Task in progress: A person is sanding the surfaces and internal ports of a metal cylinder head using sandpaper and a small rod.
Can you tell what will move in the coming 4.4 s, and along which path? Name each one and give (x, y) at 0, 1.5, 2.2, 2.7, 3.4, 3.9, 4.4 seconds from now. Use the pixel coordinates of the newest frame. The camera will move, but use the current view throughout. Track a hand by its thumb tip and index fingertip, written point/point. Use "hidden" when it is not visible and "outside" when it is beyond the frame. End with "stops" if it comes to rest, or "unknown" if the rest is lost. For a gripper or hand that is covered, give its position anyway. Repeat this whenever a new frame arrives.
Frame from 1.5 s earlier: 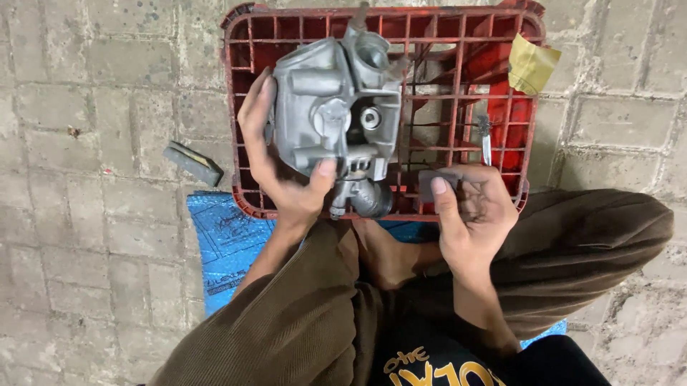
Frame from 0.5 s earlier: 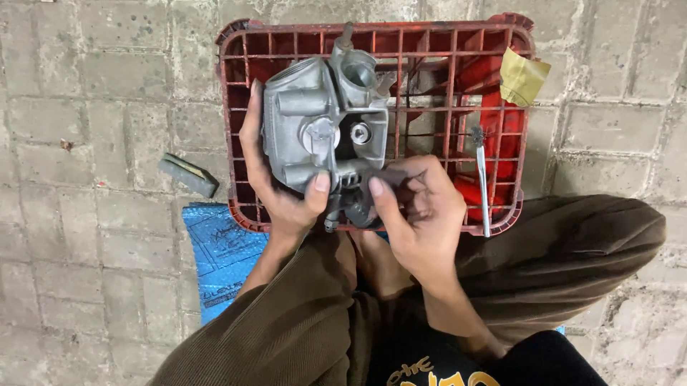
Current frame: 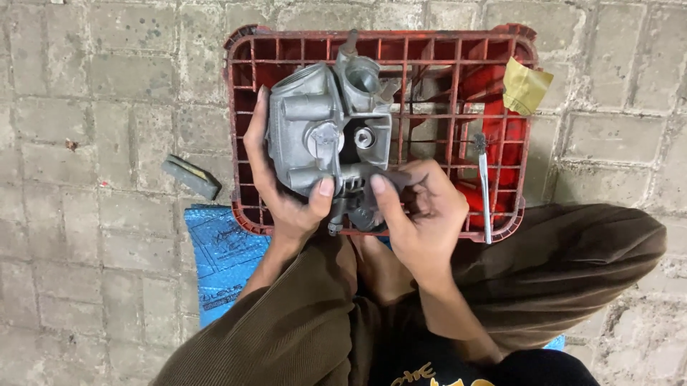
small dark sandpaper piece: (384, 180) (426, 168) (355, 180) (353, 170) (355, 171) (356, 168) (358, 166)
right hand: (377, 188)/(392, 189) (427, 178)/(445, 157) (356, 202)/(350, 183) (344, 208)/(344, 173) (375, 193)/(362, 174) (362, 186)/(352, 159) (330, 208)/(342, 162)

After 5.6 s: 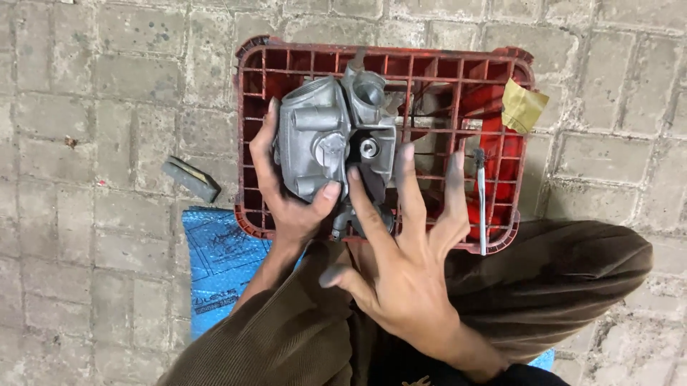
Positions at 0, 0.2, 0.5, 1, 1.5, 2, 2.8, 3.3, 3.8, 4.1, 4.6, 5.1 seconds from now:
small dark sandpaper piece: (369, 180) (367, 172) (368, 170) (370, 161) (373, 164) (374, 157) (370, 161) (369, 155) (368, 157) (366, 156) (370, 150) (370, 149)
right hand: (315, 271)/(348, 176) (312, 260)/(346, 162) (313, 260)/(348, 160) (310, 242)/(349, 148) (312, 255)/(354, 163) (315, 231)/(354, 151) (312, 248)/(352, 160) (304, 237)/(348, 153) (305, 250)/(347, 162) (304, 253)/(345, 159) (309, 242)/(345, 155) (389, 178)/(406, 166)

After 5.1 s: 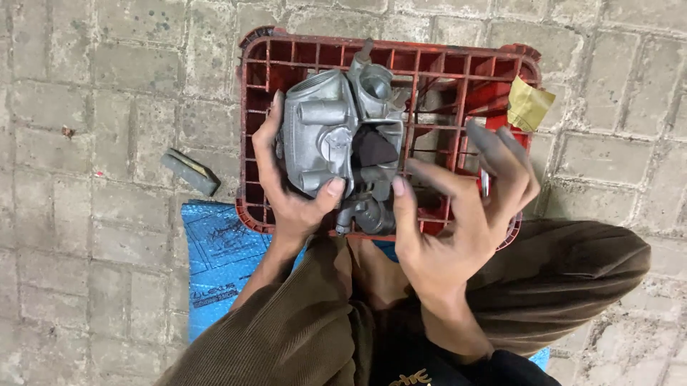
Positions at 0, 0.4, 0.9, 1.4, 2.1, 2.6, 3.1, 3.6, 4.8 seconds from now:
silver metal cylinder head: (341, 139) (337, 138) (339, 138) (339, 143) (359, 127) (346, 130) (357, 132) (356, 125) (365, 119)
small dark sandpaper piece: (374, 147) (370, 145) (374, 152) (439, 172) (439, 171) (427, 188) (379, 209) (370, 206) (411, 176)
left hand: (338, 180)/(279, 108) (335, 180)/(276, 106) (336, 180)/(276, 104) (334, 182)/(276, 106) (381, 151)/(392, 47) (397, 165)/(415, 77) (403, 166)/(415, 77) (408, 172)/(430, 51) (393, 173)/(320, 72)
right hand: (392, 176)/(410, 164) (370, 161)/(391, 149) (371, 170)/(384, 145) (457, 179)/(471, 173) (444, 179)/(455, 166) (432, 199)/(436, 186) (388, 219)/(386, 205) (379, 221)/(374, 205) (412, 175)/(415, 180)

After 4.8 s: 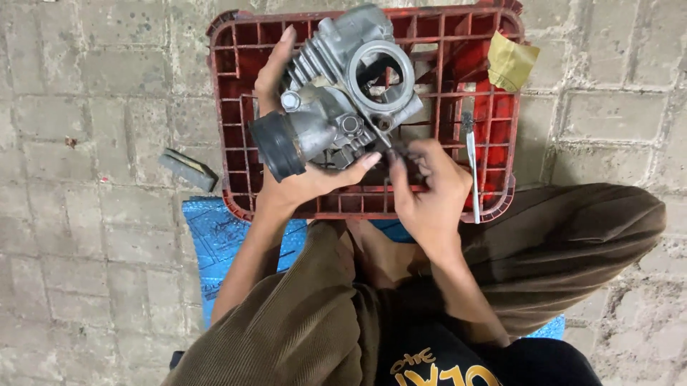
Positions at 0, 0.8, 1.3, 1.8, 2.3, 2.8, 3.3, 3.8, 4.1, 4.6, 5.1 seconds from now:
silver metal cylinder head: (338, 94) (339, 90) (337, 89) (334, 79) (340, 81) (340, 74) (340, 79) (345, 77) stops
small dark sandpaper piece: (395, 152) (395, 142) (393, 143) (392, 138) (394, 138) (394, 137) (400, 138) (401, 131) (398, 132) (396, 132) (408, 157)
left hand: (375, 150)/(284, 47) (378, 174)/(288, 40) (382, 158)/(295, 44) (377, 154)/(295, 42) (374, 150)/(296, 38) (381, 151)/(298, 26) (380, 153)/(300, 32) (384, 152)/(306, 32) (386, 148)/(301, 31) (381, 147)/(298, 32) (388, 151)/(302, 30)
right hand: (395, 151)/(399, 156) (378, 140)/(410, 121) (377, 145)/(416, 121) (374, 139)/(414, 121) (378, 141)/(405, 111) (377, 143)/(402, 136) (385, 140)/(413, 127) (380, 134)/(414, 113) (379, 136)/(412, 109) (377, 130)/(413, 119) (405, 161)/(417, 145)

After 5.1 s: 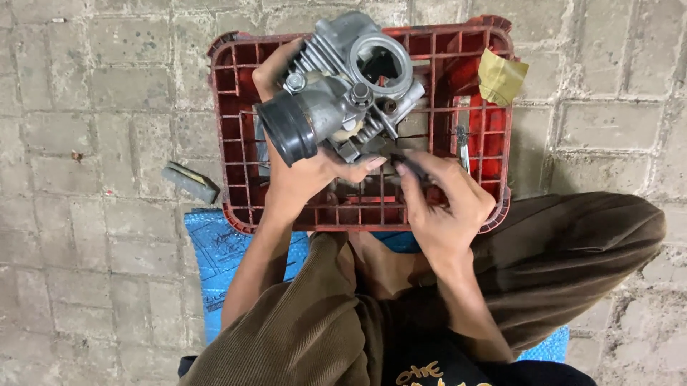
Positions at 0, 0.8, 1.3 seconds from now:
small dark sandpaper piece: (406, 164) (391, 148) (393, 149)
right hand: (403, 168)/(414, 152) (389, 174)/(391, 166) (395, 171)/(394, 167)

